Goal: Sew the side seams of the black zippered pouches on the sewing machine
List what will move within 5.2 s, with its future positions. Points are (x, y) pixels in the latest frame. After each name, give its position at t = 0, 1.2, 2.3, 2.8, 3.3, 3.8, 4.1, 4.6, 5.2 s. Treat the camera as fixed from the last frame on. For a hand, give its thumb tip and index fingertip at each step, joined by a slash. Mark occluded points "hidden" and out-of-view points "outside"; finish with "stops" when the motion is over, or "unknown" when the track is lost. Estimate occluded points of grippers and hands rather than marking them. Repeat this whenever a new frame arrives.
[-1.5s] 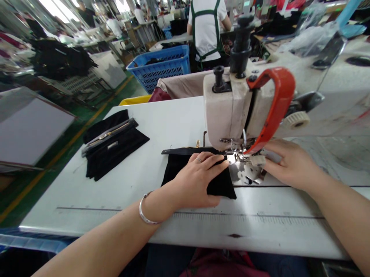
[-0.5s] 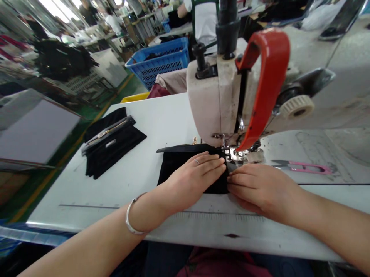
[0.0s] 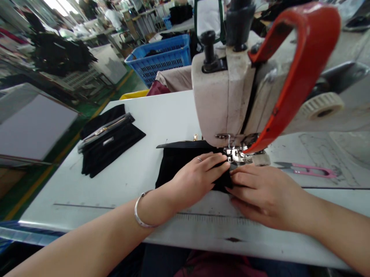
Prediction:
black zippered pouch: (192, 166) (193, 162) (194, 160) (195, 159) (193, 158) (192, 146) (192, 138) (193, 137) (212, 209)
left hand: (215, 176)/(231, 168) (224, 186)/(233, 184) (221, 180)/(230, 183) (222, 180)/(229, 181) (218, 187)/(229, 188) (217, 168)/(228, 170) (216, 154)/(224, 157) (217, 152)/(224, 155) (220, 172)/(228, 167)
right hand: (234, 199)/(230, 195) (237, 198)/(230, 191) (245, 191)/(239, 191) (239, 193)/(232, 190) (242, 193)/(229, 188) (240, 178)/(229, 169) (238, 174)/(229, 163) (237, 174)/(228, 163) (242, 179)/(227, 170)

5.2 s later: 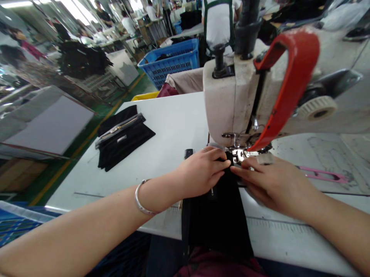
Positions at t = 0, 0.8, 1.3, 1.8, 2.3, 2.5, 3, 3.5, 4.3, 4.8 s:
black zippered pouch: (216, 206) (215, 195) (213, 197) (212, 194) (212, 193) (213, 194) (212, 194) (211, 187) (211, 154) (208, 138)
left hand: (225, 171)/(233, 167) (232, 245)/(239, 238) (212, 233)/(227, 232) (230, 252)/(241, 250) (234, 255)/(242, 251) (232, 253)/(242, 249) (231, 265)/(245, 254) (237, 218)/(242, 191) (227, 197)/(234, 196) (227, 169)/(232, 169)
right hand: (247, 179)/(232, 169) (261, 257)/(259, 261) (247, 254)/(238, 250) (251, 262)/(243, 258) (255, 264)/(248, 260) (251, 258)/(246, 257) (258, 265)/(243, 257) (254, 264)/(235, 252) (244, 203)/(232, 195) (239, 179)/(234, 167)

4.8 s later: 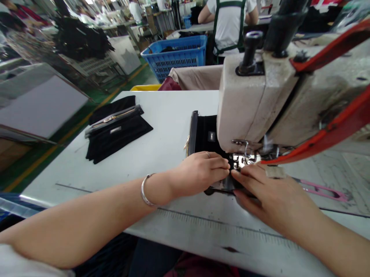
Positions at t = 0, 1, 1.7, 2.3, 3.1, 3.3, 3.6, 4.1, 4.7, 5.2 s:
black zippered pouch: (210, 141) (205, 134) (202, 198) (199, 180) (199, 161) (200, 155) (197, 149) (200, 141) (200, 150) (198, 150)
left hand: (226, 175)/(231, 175) (226, 160)/(229, 163) (216, 178)/(232, 174) (237, 214)/(238, 198) (231, 190)/(236, 178) (230, 180)/(235, 170) (228, 177)/(231, 167) (224, 163)/(226, 159) (226, 176)/(232, 175) (229, 176)/(233, 179)
right hand: (238, 187)/(234, 173) (239, 181)/(234, 169) (255, 191)/(234, 183) (250, 190)/(236, 189) (246, 185)/(234, 174) (248, 182)/(234, 170) (264, 170)/(258, 165) (248, 174)/(255, 181) (241, 181)/(238, 180) (239, 180)/(235, 179)

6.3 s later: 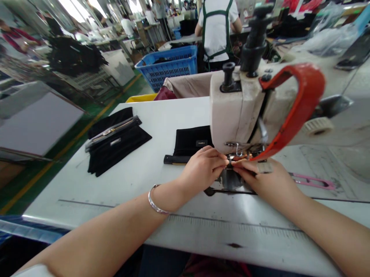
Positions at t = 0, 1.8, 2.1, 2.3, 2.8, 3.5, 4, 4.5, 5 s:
black zippered pouch: (117, 145) (117, 145) (117, 145) (116, 143) (69, 115) outside outside hidden hidden
pink thread snips: (308, 181) (272, 174) (285, 180) (294, 185) (324, 199) stops
right hand: (240, 167)/(234, 167) (262, 166)/(253, 164) unknown

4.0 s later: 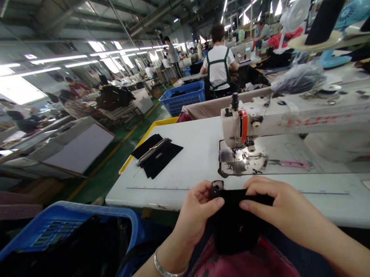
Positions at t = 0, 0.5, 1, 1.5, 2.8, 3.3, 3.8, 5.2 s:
black zippered pouch: (238, 218) (238, 218) (236, 217) (235, 217) (211, 175) (212, 174) (209, 184) (217, 165)
left hand: (227, 201)/(222, 189) (228, 203)/(221, 192) (227, 202)/(219, 197) (221, 196)/(215, 190) (231, 171)/(235, 166) (231, 171)/(234, 166) (228, 166)/(226, 165) (234, 149)/(235, 144)
right hand: (240, 203)/(250, 211) (242, 204)/(253, 214) (242, 206)/(250, 213) (253, 196)/(261, 200) unknown

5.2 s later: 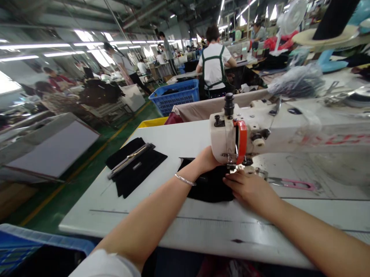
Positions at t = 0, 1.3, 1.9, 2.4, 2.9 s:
left hand: (228, 160)/(229, 154) (221, 180)/(230, 175) stops
right hand: (232, 184)/(223, 179) (244, 178)/(235, 170) unknown

